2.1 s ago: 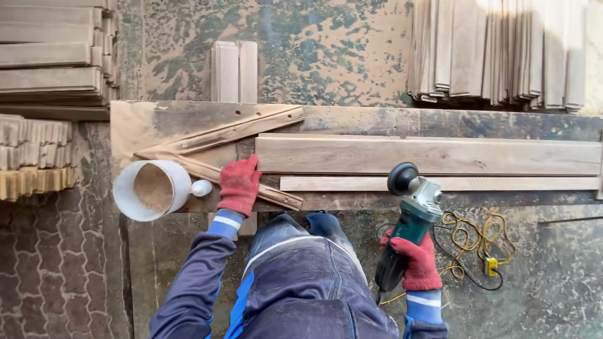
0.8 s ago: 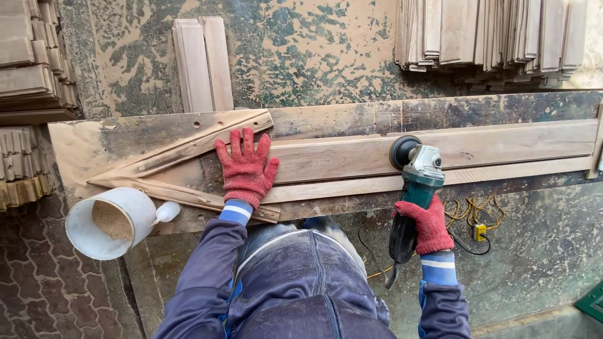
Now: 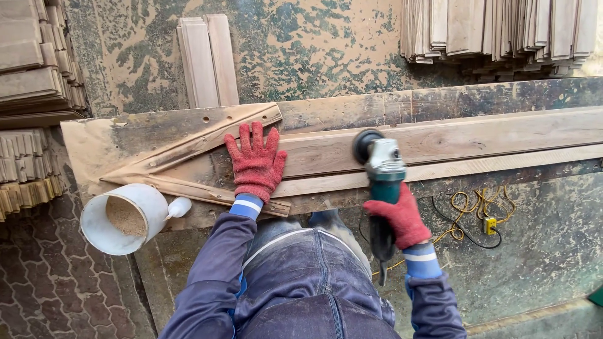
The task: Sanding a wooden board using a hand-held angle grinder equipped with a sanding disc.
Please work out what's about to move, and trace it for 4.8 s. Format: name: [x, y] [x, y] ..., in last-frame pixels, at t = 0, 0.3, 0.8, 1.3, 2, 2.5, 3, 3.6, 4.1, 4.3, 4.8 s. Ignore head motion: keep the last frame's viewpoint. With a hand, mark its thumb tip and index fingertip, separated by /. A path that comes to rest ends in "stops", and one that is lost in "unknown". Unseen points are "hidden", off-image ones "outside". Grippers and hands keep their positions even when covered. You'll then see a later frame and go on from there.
teal and silver angle grinder with sanding disc: [384, 186] [399, 183] [399, 184] [357, 191] [457, 161] [411, 165] [436, 167] [506, 154] [426, 163] [365, 174] [465, 162]
right hand: [357, 205]/[377, 187] [372, 201]/[390, 185] [370, 203]/[389, 187] [338, 215]/[352, 188] [434, 178]/[447, 163] [393, 187]/[404, 163] [415, 187]/[427, 169] [484, 168]/[490, 158] [405, 184]/[416, 162] [355, 199]/[363, 168] [442, 178]/[454, 162]

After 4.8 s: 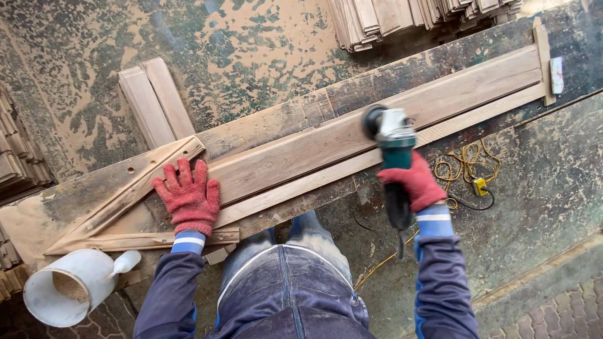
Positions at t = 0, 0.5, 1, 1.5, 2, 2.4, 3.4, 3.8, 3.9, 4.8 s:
teal and silver angle grinder with sanding disc: [397, 155] [434, 156] [316, 192] [412, 143] [302, 188] [343, 167] [363, 154] [455, 129] [457, 130] [315, 198]
right hand: [376, 177]/[389, 157] [413, 177]/[426, 160] [306, 220]/[316, 184] [391, 166]/[404, 149] [286, 220]/[301, 188] [321, 192]/[336, 171] [345, 181]/[358, 158] [441, 145]/[447, 135] [445, 146]/[447, 138] [296, 225]/[312, 197]

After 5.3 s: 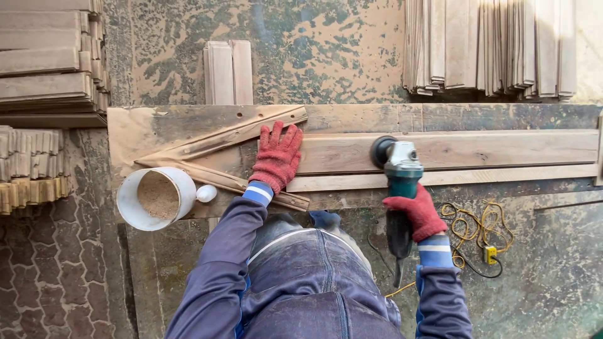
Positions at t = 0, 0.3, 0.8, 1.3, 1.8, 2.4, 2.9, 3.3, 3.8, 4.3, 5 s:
teal and silver angle grinder with sanding disc: [401, 184] [398, 182] [390, 184] [365, 192] [402, 183] [389, 170] [418, 173] [342, 182] [419, 225] [524, 288] [544, 262]
left hand: [298, 154]/[301, 131] [296, 153]/[302, 131] [295, 153]/[304, 133] [293, 152]/[301, 133] [291, 151]/[300, 132] [289, 149]/[293, 127] [288, 150]/[292, 128] [282, 141]/[288, 120] [376, 209]/[374, 192] [528, 304]/[515, 290] [560, 269]/[559, 266]
right hand: [382, 201]/[396, 187] [375, 200]/[390, 185] [368, 204]/[383, 189] [347, 215]/[362, 193] [380, 198]/[395, 185] [370, 189]/[382, 173] [396, 188]/[410, 177] [330, 208]/[337, 180] [403, 244]/[407, 218] [512, 302]/[510, 277] [539, 288]/[516, 248]

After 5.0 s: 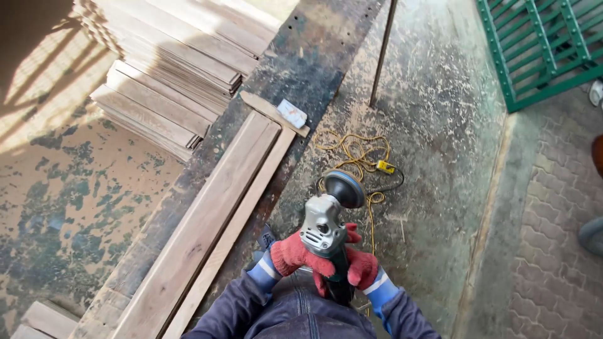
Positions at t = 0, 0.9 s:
teal and silver angle grinder with sanding disc: [330, 247] [326, 51]
left hand: [325, 265]/[346, 228] [217, 265]/[207, 264]
right hand: [347, 279]/[316, 247] [324, 74]/[341, 56]

